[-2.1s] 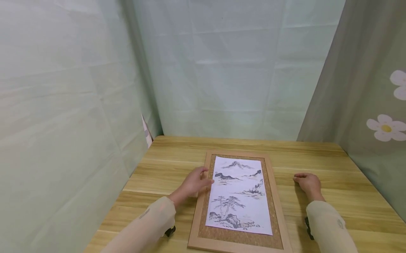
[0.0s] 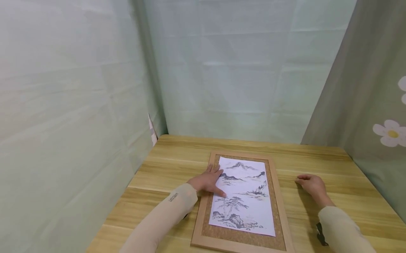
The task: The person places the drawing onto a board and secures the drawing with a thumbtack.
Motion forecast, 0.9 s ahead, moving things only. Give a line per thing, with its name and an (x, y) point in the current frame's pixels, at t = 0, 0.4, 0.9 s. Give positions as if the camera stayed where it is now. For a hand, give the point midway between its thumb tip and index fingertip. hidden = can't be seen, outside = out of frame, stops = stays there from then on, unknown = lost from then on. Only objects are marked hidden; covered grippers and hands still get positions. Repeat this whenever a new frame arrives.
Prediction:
small thumbtack: (297, 179) (288, 175) (276, 168)
right hand: (292, 180) (282, 176) (270, 169)

